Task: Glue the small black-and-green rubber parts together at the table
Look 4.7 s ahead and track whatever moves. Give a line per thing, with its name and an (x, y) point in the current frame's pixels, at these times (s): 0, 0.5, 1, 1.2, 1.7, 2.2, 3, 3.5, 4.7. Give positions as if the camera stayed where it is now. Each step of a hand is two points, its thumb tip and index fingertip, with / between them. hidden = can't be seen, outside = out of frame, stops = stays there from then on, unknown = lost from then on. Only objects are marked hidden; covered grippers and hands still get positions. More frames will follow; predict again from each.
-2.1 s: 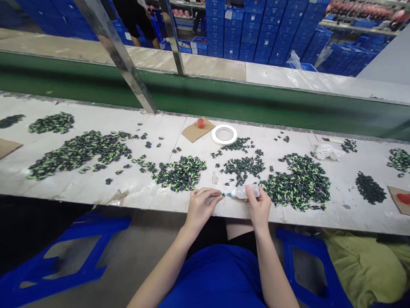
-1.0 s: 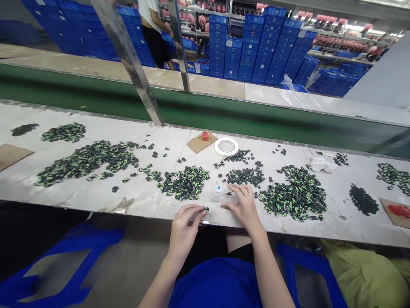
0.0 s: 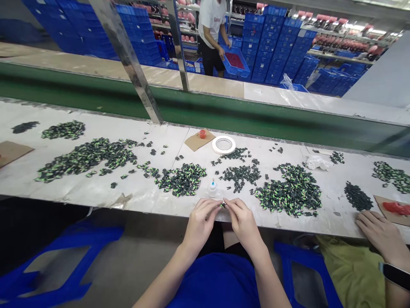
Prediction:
white glue bottle with blue nozzle: (213, 189) (213, 189) (213, 189) (213, 189) (213, 189) (213, 189) (218, 186) (255, 200) (247, 201)
black-and-green rubber part: (222, 204) (228, 210) (231, 213) (232, 215) (236, 216) (241, 213) hidden hidden hidden
small black rubber part: (225, 203) (230, 210) (232, 213) (234, 215) (237, 216) (243, 213) hidden hidden hidden
black-and-green rubber part: hidden hidden hidden hidden hidden hidden (203, 188) (225, 204) (224, 205)
left hand: (219, 207)/(225, 204) (225, 212)/(229, 211) (228, 216)/(231, 211) (230, 218)/(230, 209) (231, 216)/(235, 210) (224, 212)/(228, 212) (200, 190)/(206, 189) (222, 205)/(224, 201) (222, 205)/(222, 203)
right hand: (229, 207)/(218, 200) (232, 212)/(227, 197) (235, 217)/(230, 216) (236, 219)/(230, 217) (239, 219)/(236, 218) (247, 213)/(245, 213) (212, 194)/(218, 187) (257, 197)/(255, 202) (248, 197)/(250, 207)

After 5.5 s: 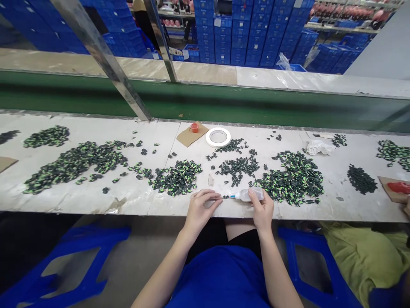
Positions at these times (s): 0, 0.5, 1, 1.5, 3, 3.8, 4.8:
white glue bottle with blue nozzle: (249, 196) (259, 187) (218, 187) (207, 185) (227, 195) (209, 178) (208, 178)
black-and-green rubber part: (225, 198) (227, 191) (203, 194) (198, 202) (208, 199) (190, 201) (219, 188)
left hand: (220, 200)/(221, 199) (229, 197)/(226, 190) (201, 191)/(204, 190) (197, 196)/(199, 199) (204, 197)/(208, 198) (188, 202)/(190, 201) (216, 191)/(219, 188)
right hand: (251, 190)/(251, 197) (258, 189)/(259, 188) (211, 193)/(217, 177) (225, 181)/(219, 179) (228, 194)/(232, 198) (204, 186)/(217, 178) (232, 188)/(229, 185)

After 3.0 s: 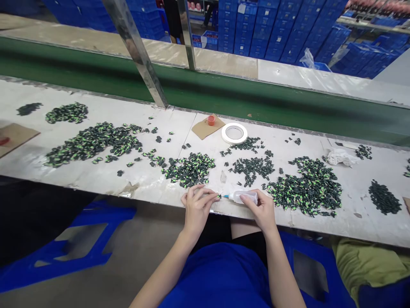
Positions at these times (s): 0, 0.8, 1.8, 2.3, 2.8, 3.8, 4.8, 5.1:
white glue bottle with blue nozzle: (243, 198) (226, 177) (224, 177) (224, 177) (224, 177) (224, 177) (280, 194) (269, 197)
black-and-green rubber part: (219, 197) (203, 197) (235, 189) (246, 195) (253, 205) hidden hidden hidden
small black rubber part: hidden hidden (247, 190) (249, 195) (255, 205) hidden hidden hidden
black-and-green rubber part: hidden hidden hidden hidden hidden (208, 183) (234, 194) (235, 193)
left hand: (215, 195)/(219, 196) (201, 199)/(203, 197) (232, 192)/(235, 189) (243, 199)/(247, 196) (252, 209)/(258, 206) (210, 187)/(210, 184) (231, 195)/(234, 195) (232, 195)/(233, 190)
right hand: (242, 196)/(244, 200) (218, 183)/(231, 177) (250, 191)/(246, 188) (250, 198)/(246, 196) (255, 210)/(257, 192) (290, 189)/(298, 182) (273, 196)/(271, 199) (259, 198)/(264, 195)

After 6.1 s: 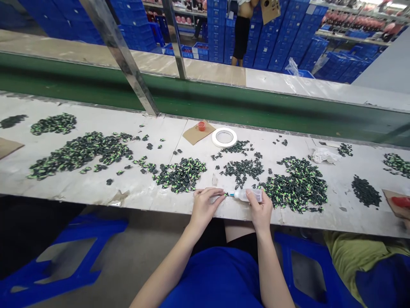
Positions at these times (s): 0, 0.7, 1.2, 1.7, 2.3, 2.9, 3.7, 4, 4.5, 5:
white glue bottle with blue nozzle: (246, 196) (249, 195) (257, 189) (226, 181) stops
black-and-green rubber part: (226, 194) (226, 195) (227, 195) (225, 199) (224, 200) (228, 196) (231, 199) (232, 200) (234, 206) (238, 207)
small black rubber part: hidden hidden hidden hidden hidden (236, 196) (233, 199) (234, 200) (236, 206) (240, 207)
left hand: (224, 196)/(224, 193) (225, 196)/(224, 194) (225, 197)/(225, 195) (221, 201)/(224, 201) (221, 198)/(224, 200) (224, 196)/(228, 194) (230, 201)/(234, 198) (230, 203)/(235, 200) (232, 208)/(237, 206) (233, 205)/(239, 206)
right hand: (248, 191)/(251, 200) (250, 190)/(253, 200) (255, 188)/(257, 191) (225, 190)/(233, 178) (240, 182)/(237, 186) (240, 195)/(233, 196) (237, 200)/(231, 204) (237, 204)/(232, 202) (238, 209)/(234, 208) (241, 210)/(238, 209)

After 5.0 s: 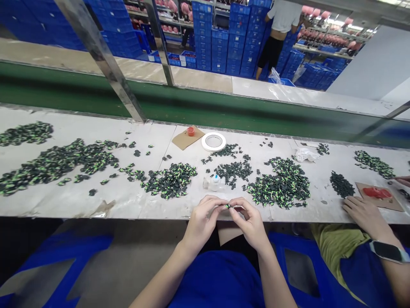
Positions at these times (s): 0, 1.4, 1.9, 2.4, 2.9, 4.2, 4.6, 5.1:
white glue bottle with blue nozzle: (216, 182) (222, 181) (250, 195) (245, 196) (239, 195) (250, 192) (217, 187) (217, 186)
black-and-green rubber part: hidden (196, 179) (220, 192) (220, 196) (219, 196) (220, 196) (211, 200) (212, 201)
left hand: (223, 205)/(229, 205) (194, 182)/(199, 180) (219, 194)/(222, 193) (217, 197)/(220, 195) (218, 196)/(219, 195) (216, 197)/(219, 196) (207, 201)/(211, 198) (209, 201)/(212, 201)
right hand: (231, 209)/(228, 208) (217, 186)/(223, 183) (254, 192)/(246, 191) (243, 191)/(244, 196) (237, 189)/(239, 195) (247, 189)/(248, 193) (211, 193)/(224, 187) (234, 183)/(231, 186)

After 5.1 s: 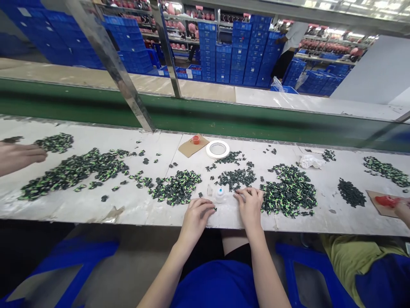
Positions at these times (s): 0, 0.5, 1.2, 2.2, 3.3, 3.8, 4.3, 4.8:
white glue bottle with blue nozzle: (220, 194) (220, 194) (220, 194) (220, 194) (236, 198) (246, 204) (244, 204) (243, 203)
black-and-green rubber part: (215, 209) (223, 207) (227, 210) (231, 219) hidden hidden hidden hidden
small black rubber part: (234, 192) (226, 206) (229, 210) (232, 219) hidden hidden hidden hidden
left hand: (212, 208)/(216, 208) (220, 209)/(223, 207) (226, 213)/(229, 210) (229, 221)/(234, 220) (214, 205)/(218, 206) (219, 206)/(220, 204) (222, 208)/(222, 204) (222, 208)/(222, 204)
right hand: (237, 190)/(234, 193) (229, 206)/(226, 205) (230, 213)/(228, 208) (232, 222)/(233, 208) (228, 202)/(234, 198) (248, 198)/(245, 204) (244, 198)/(243, 204) (243, 198)/(242, 205)

